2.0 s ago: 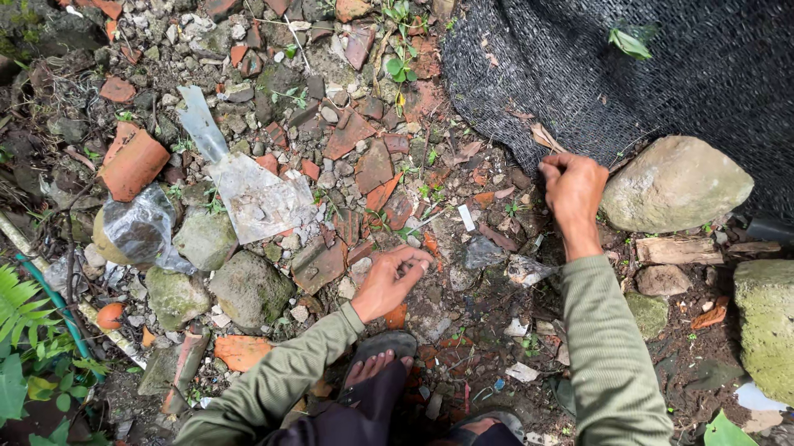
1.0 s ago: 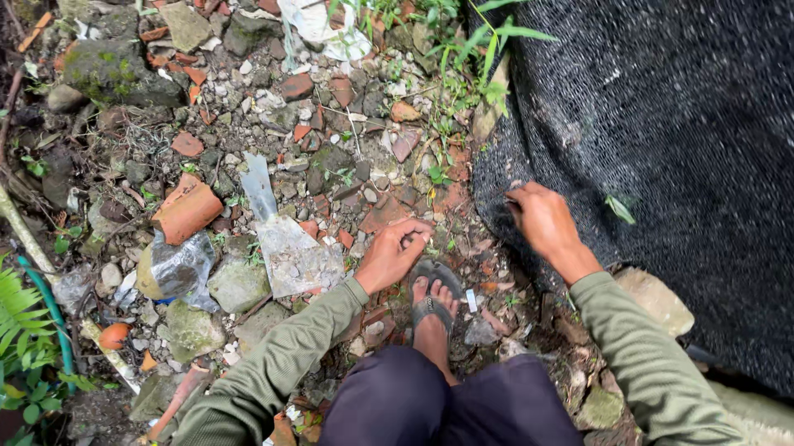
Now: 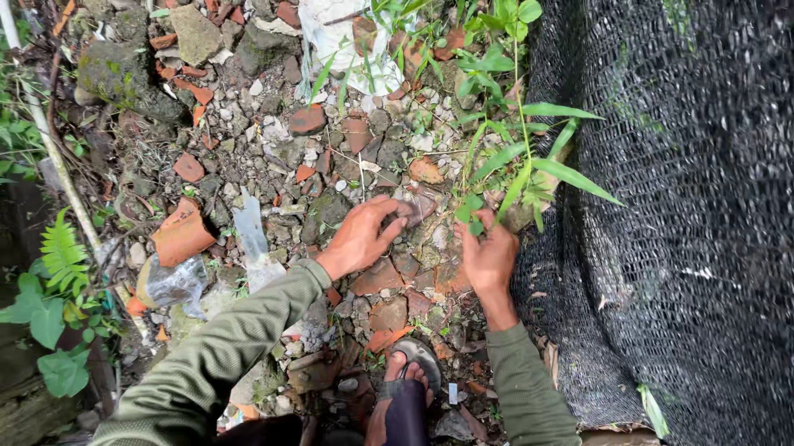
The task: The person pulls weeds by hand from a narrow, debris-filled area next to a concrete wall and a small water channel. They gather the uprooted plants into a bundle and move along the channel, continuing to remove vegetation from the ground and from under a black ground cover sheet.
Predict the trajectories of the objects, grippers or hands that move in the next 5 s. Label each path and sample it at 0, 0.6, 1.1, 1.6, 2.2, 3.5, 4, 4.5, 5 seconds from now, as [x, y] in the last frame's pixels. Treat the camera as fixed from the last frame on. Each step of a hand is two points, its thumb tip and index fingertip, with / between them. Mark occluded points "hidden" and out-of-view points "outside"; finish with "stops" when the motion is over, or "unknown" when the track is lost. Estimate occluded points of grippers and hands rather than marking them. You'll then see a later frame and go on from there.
bundle of small weeds: [397, 208] [393, 183] [410, 158] [406, 156] [386, 189] [399, 198] [390, 198] [386, 199] [390, 173]
left hand: [404, 226]/[407, 214] [439, 194]/[467, 153] [443, 154]/[451, 161] [436, 156]/[448, 155] [396, 175]/[408, 179] [393, 193]/[401, 191] [376, 195]/[385, 191] [374, 195]/[381, 192] [380, 195]/[391, 177]
right hand: [466, 222]/[466, 212] [431, 184]/[423, 165] [476, 181]/[481, 152] [519, 143]/[514, 130] [423, 188]/[416, 170] [537, 165]/[542, 163] [508, 216]/[506, 206] [493, 200]/[493, 192] [390, 201]/[393, 185]

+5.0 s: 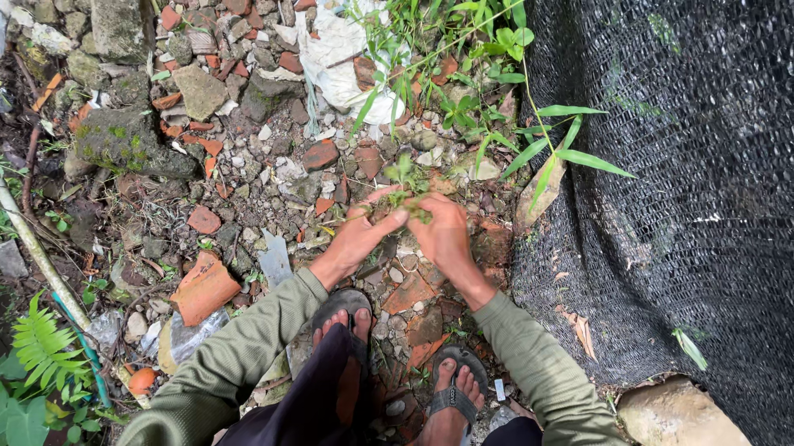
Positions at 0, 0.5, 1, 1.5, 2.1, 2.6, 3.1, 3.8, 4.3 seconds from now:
bundle of small weeds: [404, 192] [385, 194] [385, 197] [378, 200] [370, 200] [367, 204] [394, 211] [336, 194] [134, 38]
left hand: [401, 213]/[404, 196] [385, 199]/[384, 193] [386, 208]/[384, 205] [380, 209]/[377, 203] [370, 210]/[365, 201] [368, 213]/[364, 207] [379, 215]/[380, 212] [328, 199]/[328, 191] [152, 40]/[155, 38]
right hand: [408, 218]/[408, 203] [507, 178]/[515, 171] [504, 165]/[507, 165] [500, 144]/[502, 137] [484, 136]/[502, 109] [500, 146]/[494, 139] [409, 213]/[406, 209] [367, 251]/[373, 236] [371, 246]/[376, 231]

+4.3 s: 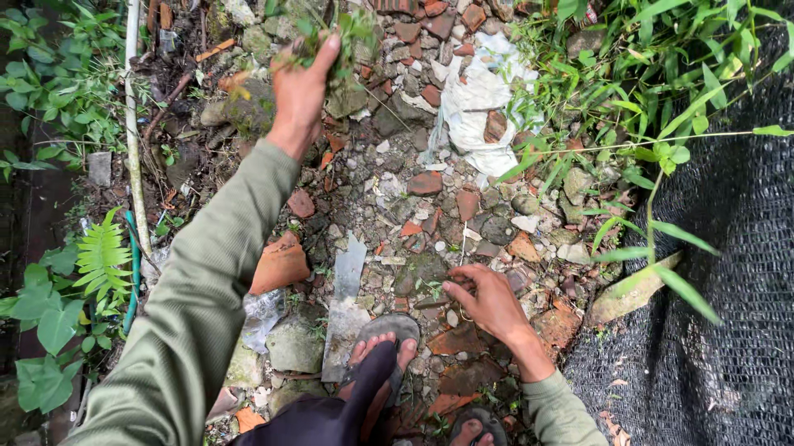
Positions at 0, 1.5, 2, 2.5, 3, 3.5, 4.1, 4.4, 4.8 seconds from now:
bundle of small weeds: [325, 40] [335, 24] stops
long grass stem with narrow leaves: [650, 242] [650, 242] [650, 242] [650, 242] [650, 242] [689, 114] [624, 143] [607, 153] [564, 185]
black woven ground cover sheet: [707, 273] [707, 273] [707, 273] [707, 273] outside outside outside outside outside
left hand: [339, 46]/[337, 43] [626, 208]/[618, 167] [560, 160]/[545, 169] [592, 132]/[590, 117] [679, 126]/[648, 94] [649, 120]/[632, 117] [619, 134]/[573, 140] [621, 119]/[575, 132] [635, 147]/[578, 155]
right hand: [446, 286]/[453, 272] [749, 198]/[759, 189] [785, 150]/[792, 131] [735, 114]/[760, 91] [712, 123]/[725, 95] [688, 132]/[714, 95] [677, 128]/[715, 89] [735, 133]/[782, 95] [759, 125]/outside

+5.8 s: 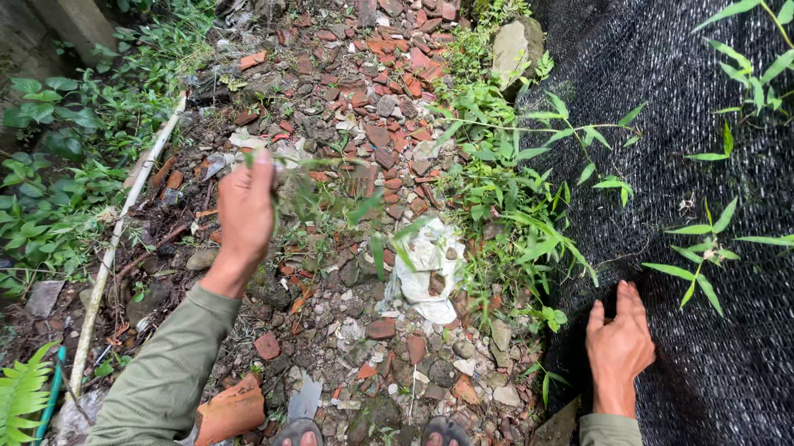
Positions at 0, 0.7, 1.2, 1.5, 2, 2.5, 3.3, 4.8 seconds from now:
long grass stem with narrow leaves: [341, 198] [336, 222] [358, 277] stops
branching grass sprig: [707, 253] [707, 253] [707, 253] [707, 253] [707, 253] [707, 253] [707, 253] [644, 265]
black woven ground cover sheet: [676, 223] [676, 199] stops
left hand: [264, 157]/[266, 197] [337, 229]/[324, 222] [353, 254]/[347, 237] [356, 256]/[353, 238] [356, 255]/[355, 238] [358, 255]/[358, 238] [360, 254]/[361, 239] [521, 315]/[527, 301]
right hand: [600, 303]/[625, 284] [597, 303]/[622, 286] [592, 305]/[619, 288] [591, 306]/[617, 289] [590, 306]/[617, 289] [589, 307]/[616, 290] [580, 314]/[601, 293] [648, 254]/[656, 237]

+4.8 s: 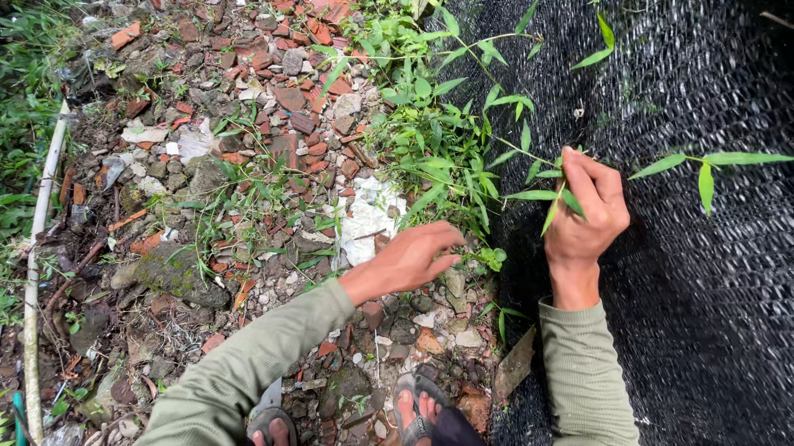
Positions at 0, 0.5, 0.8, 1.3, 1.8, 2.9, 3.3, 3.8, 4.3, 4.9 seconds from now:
thin grass stalk: [449, 180] [450, 171] [443, 218] [422, 266] [439, 213] hidden hidden hidden hidden hidden
branching grass sprig: [561, 183] [609, 167] [609, 167] [609, 167] [627, 165] [636, 166] [648, 156] [635, 158] [607, 158] [452, 230]
black woven ground cover sheet: [658, 223] [658, 225] [630, 234] [619, 240] [639, 282] [740, 211] [715, 207] [756, 218] [748, 219] [735, 219]
left hand: [456, 260]/[462, 244] [456, 195]/[452, 187] [430, 229]/[423, 229] [392, 301]/[389, 301] [384, 265]/[372, 223] [513, 161]/[518, 193] [487, 212]/[463, 179] [605, 149]/[588, 150] [569, 179]/[558, 178] [428, 253]/[421, 249]
right hand: [566, 170]/[569, 151] [492, 237]/[494, 207] [487, 234]/[506, 197] [487, 232]/[510, 194] [614, 200]/[631, 192] [612, 198]/[650, 177] [611, 201]/[649, 177] [604, 196]/[627, 168] [601, 194]/[615, 171] [606, 198]/[624, 169]

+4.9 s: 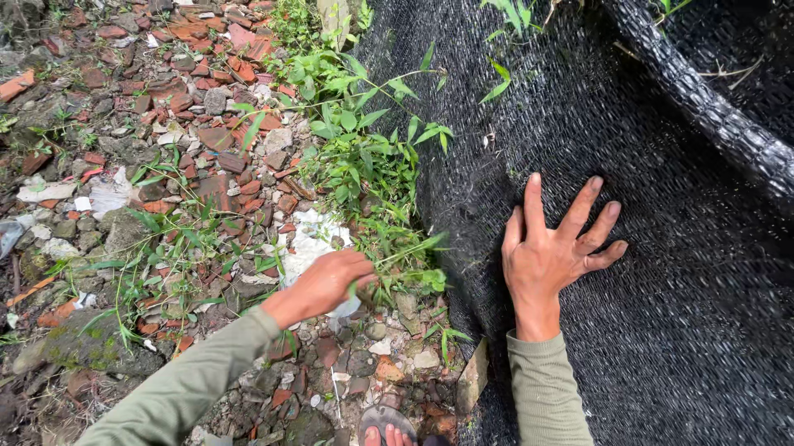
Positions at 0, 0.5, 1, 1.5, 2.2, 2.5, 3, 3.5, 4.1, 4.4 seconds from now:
branching grass sprig: [391, 258] [313, 305] [272, 329] hidden hidden hidden hidden hidden hidden hidden
leafy grass sprig with dry stems: [521, 15] [521, 15] [521, 15] [521, 15] outside [488, 24] [485, 63] [279, 323] hidden hidden
small grass sprig: hidden hidden hidden hidden hidden hidden outside outside outside [519, 20]
black woven ground cover sheet: [627, 223] [608, 224] [593, 215] [636, 180] [640, 168] [631, 171] [619, 170] [589, 201] [662, 189] [695, 202]
left hand: [370, 283]/[363, 280] [297, 316]/[293, 310] [308, 298]/[294, 289] [552, 53]/outside [526, 8]/[511, 30] [476, 66]/[455, 86] [430, 135]/[419, 153] [279, 297]/[273, 274] [494, 54]/[478, 16] [512, 49]/[510, 32]
right hand: [524, 213]/[534, 187] [527, 220]/[537, 189] [518, 212]/[534, 190] [582, 92]/[624, 49] [572, 91]/[602, 53] [571, 87]/[601, 51] [588, 91]/[607, 68] [592, 124]/[604, 94] [571, 113]/[597, 76] [568, 120]/[588, 84]

